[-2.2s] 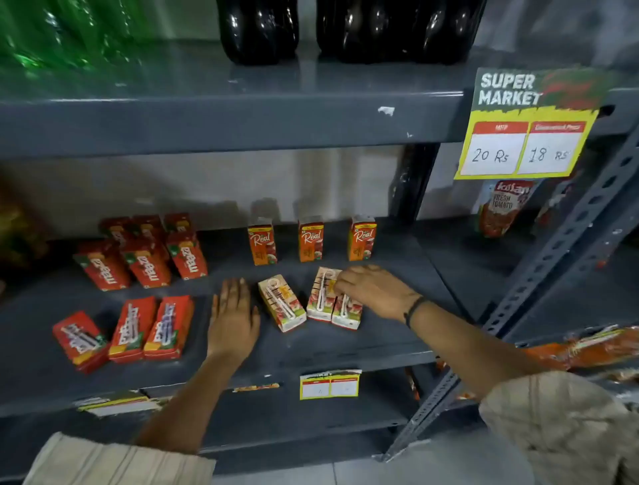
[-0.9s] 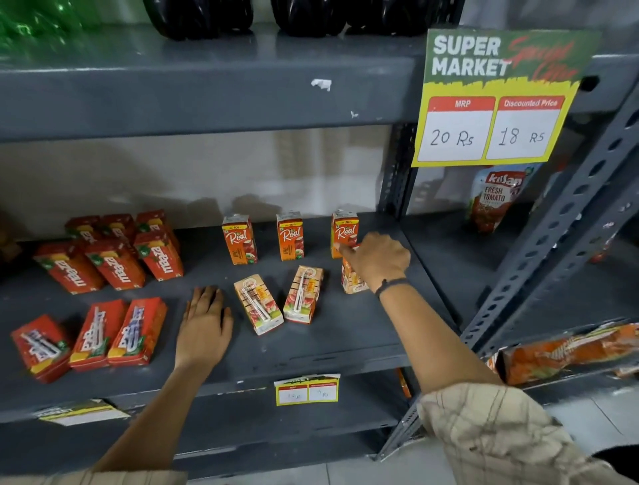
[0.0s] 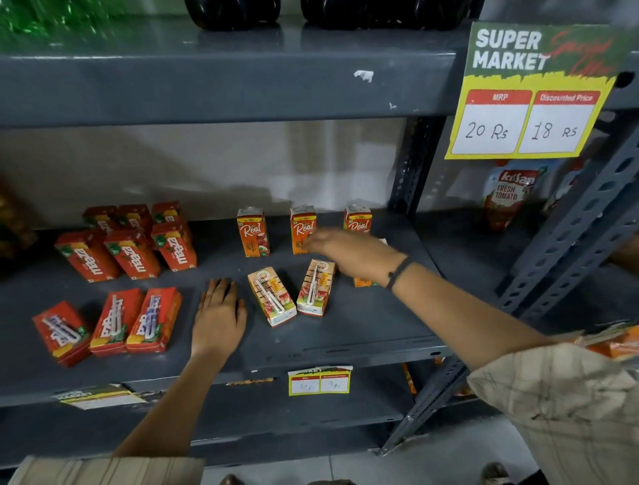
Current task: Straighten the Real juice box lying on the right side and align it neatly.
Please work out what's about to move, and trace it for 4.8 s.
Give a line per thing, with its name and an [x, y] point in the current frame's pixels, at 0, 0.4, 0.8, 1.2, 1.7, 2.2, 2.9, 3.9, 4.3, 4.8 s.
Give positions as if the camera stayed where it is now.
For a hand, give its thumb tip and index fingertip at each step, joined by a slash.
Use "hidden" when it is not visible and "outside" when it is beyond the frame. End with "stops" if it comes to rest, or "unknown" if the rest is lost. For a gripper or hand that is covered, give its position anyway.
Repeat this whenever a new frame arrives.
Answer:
small Real juice box: [316, 287] [305, 274] [317, 266] [314, 270] [325, 268] stops
small Real juice box: [272, 296] [272, 296] [272, 296] [272, 296] [272, 296] [273, 299] [266, 274] [275, 274] [275, 272] [272, 268]
left hand: [238, 301]/[231, 282] [238, 302]/[232, 282] [237, 304]/[232, 282] [237, 304]/[232, 282] [238, 304]/[232, 282] [239, 300]/[232, 276] [239, 300]/[232, 276] [239, 301]/[231, 277] [239, 301]/[232, 276] [49, 318]/[45, 290]
right hand: [338, 251]/[301, 242] [316, 281]/[307, 255] [297, 267]/[327, 236] [299, 255]/[325, 243] [331, 249]/[305, 243] [291, 296]/[255, 291] [250, 272]/[275, 252] [283, 263]/[255, 249] [281, 265]/[251, 245] [179, 285]/[138, 279]

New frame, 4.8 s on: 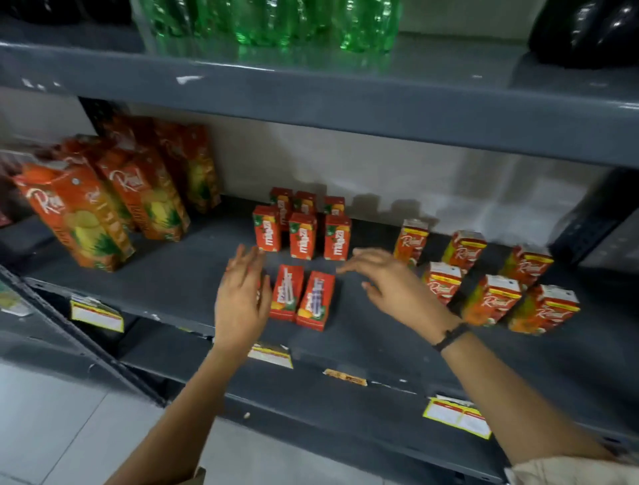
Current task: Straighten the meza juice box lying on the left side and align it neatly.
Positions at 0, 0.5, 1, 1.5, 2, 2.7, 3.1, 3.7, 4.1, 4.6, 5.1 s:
red meza juice box: [316, 300] [320, 308] [330, 276] [314, 278] [315, 272] [295, 263] stops
red meza juice box: [287, 292] [287, 292] [287, 292] [287, 292] [287, 292] [287, 293] [290, 272] [274, 277] [288, 277] [282, 268] [284, 261]
left hand: [264, 278]/[262, 253] [228, 274]/[229, 253] stops
right hand: [369, 281]/[338, 266] [322, 302]/[302, 295] [317, 275]/[348, 276] [311, 244]/[341, 271] [338, 270]/[324, 249] [293, 295]/[272, 284] [276, 287]/[294, 263] [254, 237]/[297, 255] [294, 255]/[293, 245] [282, 256]/[271, 229] [260, 304]/[245, 303]

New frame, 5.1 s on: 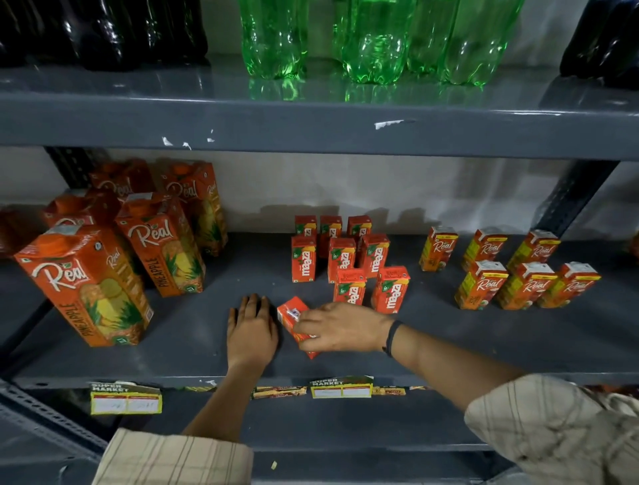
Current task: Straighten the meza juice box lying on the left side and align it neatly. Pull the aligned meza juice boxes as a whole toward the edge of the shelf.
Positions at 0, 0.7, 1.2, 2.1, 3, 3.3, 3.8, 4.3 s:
red meza juice box: [390, 290] [390, 290] [390, 290] [390, 290] [378, 304] [373, 329] [375, 338] [371, 338]
red meza juice box: [349, 289] [349, 289] [349, 289] [349, 289] [344, 308] [339, 332] [341, 337] [345, 337]
red meza juice box: [299, 323] [294, 298] [299, 297] [302, 295] [310, 307] [304, 329] stops
left hand: [270, 315]/[263, 295] [269, 314]/[263, 294] [268, 315]/[263, 293] [302, 322]/[278, 284] [332, 336]/[324, 305] [327, 359]/[318, 328] [332, 355]/[303, 287] [475, 299]/[472, 254]
right hand: [328, 338]/[311, 341] [276, 293]/[308, 281] [293, 287]/[287, 270] [400, 311]/[419, 272] [349, 335]/[354, 308] [347, 362]/[352, 330] [362, 361]/[373, 297] [545, 310]/[544, 289]

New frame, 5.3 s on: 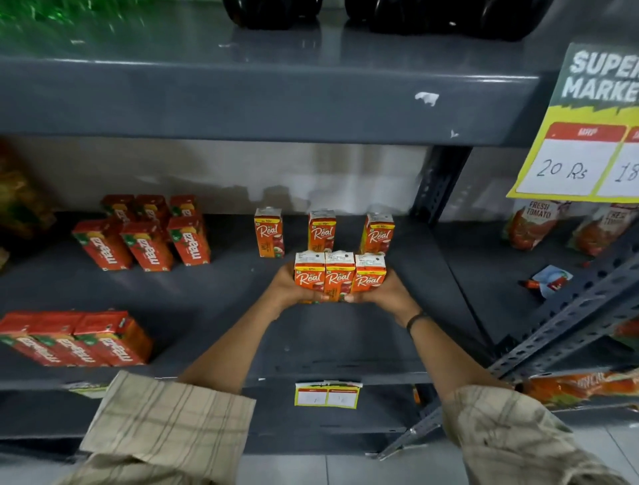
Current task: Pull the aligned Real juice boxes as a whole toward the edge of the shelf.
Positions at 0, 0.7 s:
small Real juice box: [368, 275] [365, 325]
small Real juice box: [339, 276] [329, 328]
small Real juice box: [310, 274] [294, 326]
left hand: [327, 300]/[317, 265] [312, 357]/[305, 316]
right hand: [347, 301]/[353, 269] [338, 358]/[344, 326]

